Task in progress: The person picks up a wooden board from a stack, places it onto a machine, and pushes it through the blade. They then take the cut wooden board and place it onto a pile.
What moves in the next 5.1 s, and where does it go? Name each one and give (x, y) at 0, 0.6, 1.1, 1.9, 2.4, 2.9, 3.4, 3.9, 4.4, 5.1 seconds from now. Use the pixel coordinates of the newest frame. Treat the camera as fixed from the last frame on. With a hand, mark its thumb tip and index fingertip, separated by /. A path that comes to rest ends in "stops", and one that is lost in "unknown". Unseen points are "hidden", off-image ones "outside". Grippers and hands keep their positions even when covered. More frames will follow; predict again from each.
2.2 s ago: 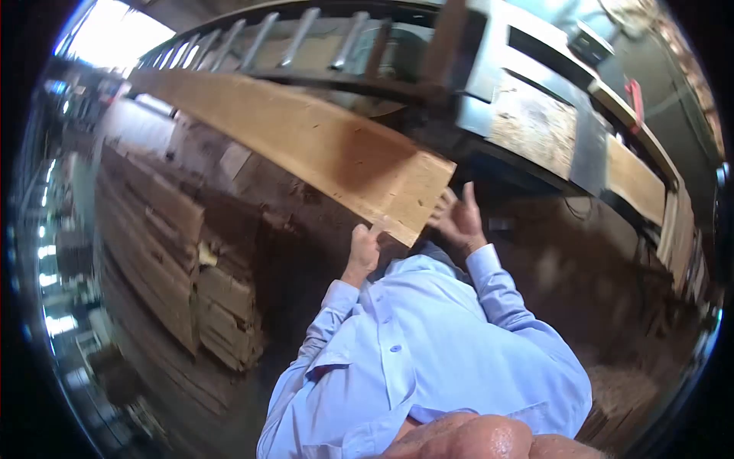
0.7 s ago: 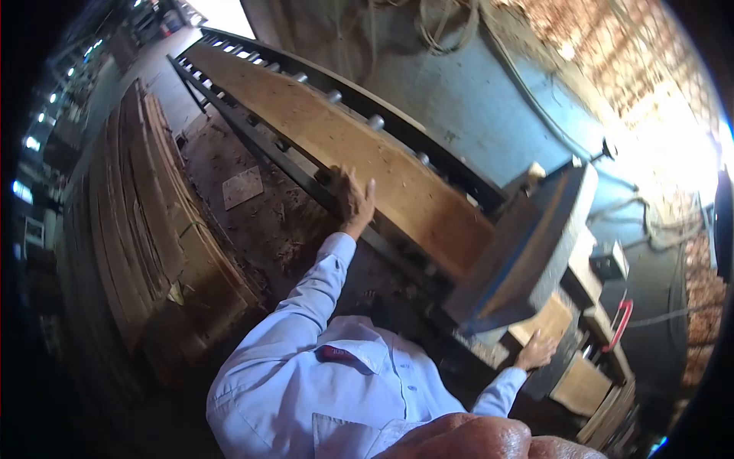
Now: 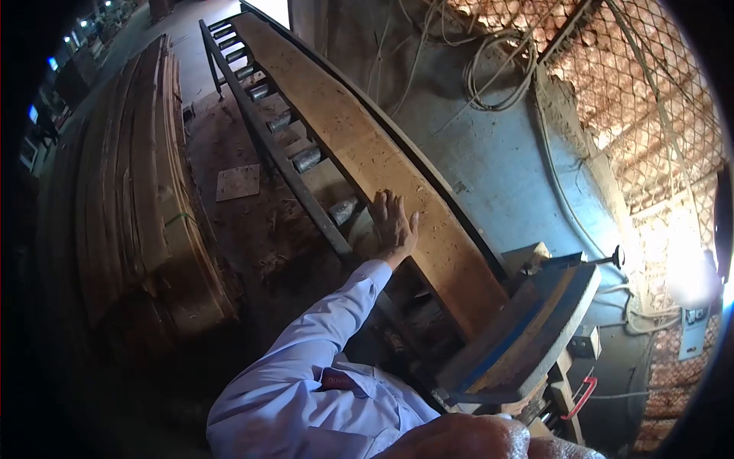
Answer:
long wooden board: (373, 161) (458, 274) (478, 297) (487, 308) (496, 318) (496, 307) (494, 315) (483, 301) (484, 298) (441, 246)
left hand: (415, 215)/(400, 196) (419, 272)/(408, 269) (414, 274)/(405, 271) (437, 292)/(432, 286) (435, 276)/(419, 277) (436, 277)/(421, 276) (442, 284)/(422, 281) (445, 291)/(425, 287) stops
right hand: (525, 368)/(541, 360) (516, 404)/(528, 408) (520, 421)/(529, 422) (523, 422)/(528, 425) (524, 424)/(531, 428) (525, 424)/(533, 428) (524, 425)/(531, 429) (511, 402)/(506, 395) (509, 400)/(503, 401) (532, 455)/(532, 456)

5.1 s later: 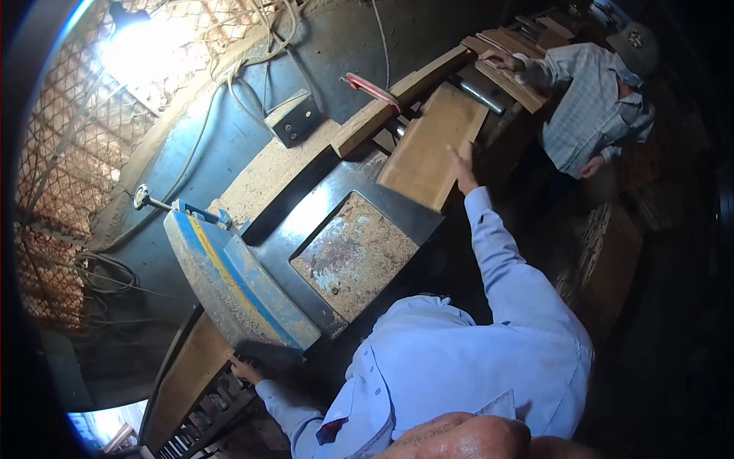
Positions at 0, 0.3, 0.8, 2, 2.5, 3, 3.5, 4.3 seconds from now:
long wooden board: (193, 367) (191, 371) (199, 369) (206, 346) (199, 356) (202, 356) (203, 360) (207, 352)
left hand: (227, 353)/(237, 354) (235, 357)/(226, 350) (253, 350)/(249, 351) (261, 336)/(260, 333) (221, 358)/(231, 362) (222, 360)/(232, 365) (221, 364)/(232, 361) (222, 363)/(233, 358)
right hand: (448, 151)/(454, 143) (399, 218)/(402, 200) (389, 220)/(396, 199) (366, 199)/(378, 179) (363, 198)/(378, 178) (367, 194)/(381, 174) (363, 201)/(376, 182) (329, 261)/(320, 254)

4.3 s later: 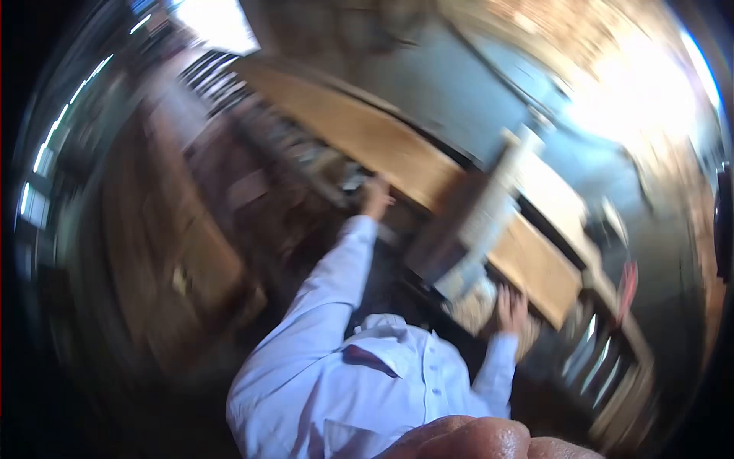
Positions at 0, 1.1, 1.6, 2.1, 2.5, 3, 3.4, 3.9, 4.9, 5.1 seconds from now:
long wooden board: (396, 155) (372, 131) (387, 149) (397, 155) (425, 167) (431, 171) (424, 171) (436, 179) (433, 178) (442, 182)
left hand: (384, 173)/(388, 183) (389, 180)/(386, 175) (395, 204)/(396, 198) (381, 164)/(380, 174) (393, 195)/(401, 183) (407, 202)/(412, 197) (383, 168)/(381, 175) stops
right hand: (513, 295)/(516, 285) (580, 365)/(586, 369) (545, 338)/(563, 340) (544, 336)/(564, 339) (554, 322)/(571, 330) (558, 316)/(571, 321) unknown

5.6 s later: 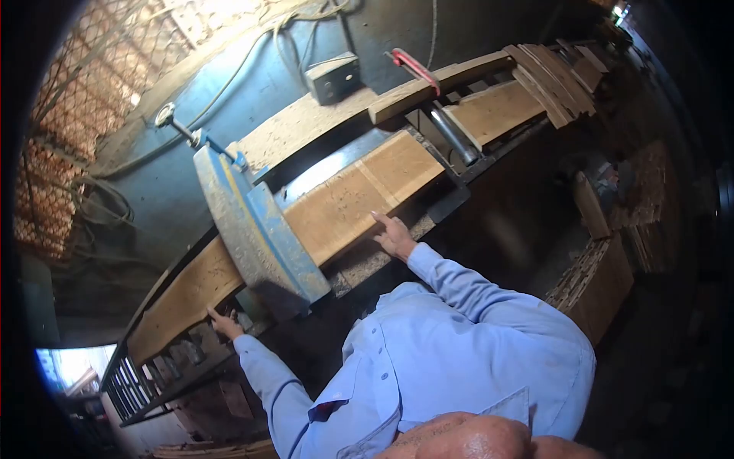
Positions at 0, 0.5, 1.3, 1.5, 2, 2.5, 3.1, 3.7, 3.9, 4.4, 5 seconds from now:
long wooden board: (218, 270) (184, 300) (299, 209) (295, 210) (304, 207) (303, 219) (303, 210) (301, 210) (302, 210) (298, 216) (302, 211)
short wooden board with pale stripe: hidden (484, 115) (495, 103) stops
left hand: (207, 307)/(215, 308) (224, 303)/(216, 298) (215, 303)/(223, 295) (223, 297)/(220, 293) (235, 290)/(228, 289) (242, 300)/(231, 293) (236, 299)/(242, 293) (247, 297)/(245, 291) (247, 299)/(242, 293) (219, 305)/(225, 302) (218, 300)/(226, 301)
right hand: (377, 213)/(374, 211) (503, 137)/(504, 125) (405, 181)/(420, 160) (403, 178)/(419, 158) (395, 172)/(405, 157) (410, 183)/(418, 166) (413, 167)/(422, 153) stops

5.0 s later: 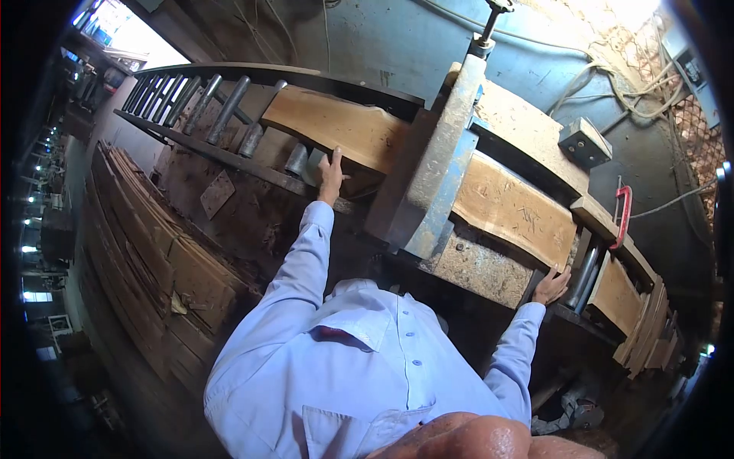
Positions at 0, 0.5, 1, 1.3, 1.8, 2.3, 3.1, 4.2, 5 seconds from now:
long wooden board: (482, 192) (475, 190) (478, 191) (343, 128) (320, 166) (408, 235) (470, 250) (529, 216) (538, 219)
short wooden board with dark marks: hidden hidden hidden (524, 267) (574, 325) (621, 331) (654, 326) stops
left hand: (338, 148)/(337, 154) (343, 149)/(341, 156) (344, 149)/(344, 153) (343, 150)/(346, 159) (350, 211)/(350, 191) (345, 281)/(338, 265) (440, 271)/(441, 265) (524, 233)/(514, 238) (529, 235)/(520, 244)
right hand: (557, 265)/(570, 266) (539, 268)/(536, 272) (504, 234)/(497, 233) (511, 296)/(517, 289) (576, 357)/(576, 347) (625, 355)/(623, 350) (592, 310)/(591, 303) (562, 261)/(572, 255) (566, 261)/(576, 256)

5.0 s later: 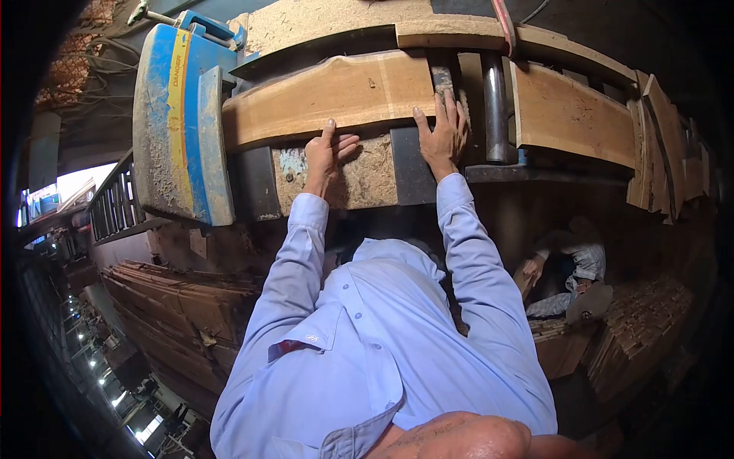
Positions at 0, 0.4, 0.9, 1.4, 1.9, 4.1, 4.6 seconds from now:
long wooden board: (327, 98) (323, 100) (318, 101) (320, 100) (321, 95) (281, 159) (370, 236)
left hand: (330, 121)/(344, 132) (330, 122)/(343, 132) (323, 213)/(333, 222) (292, 282)/(296, 285) (297, 285)/(304, 291) (313, 297)/(315, 299) (304, 279)/(305, 282)
right hand: (418, 113)/(439, 96) (414, 113)/(438, 96) (407, 110)/(444, 93) (394, 113)/(415, 96) (396, 113)/(426, 94) (303, 170)/(307, 161) (449, 313)/(448, 289)

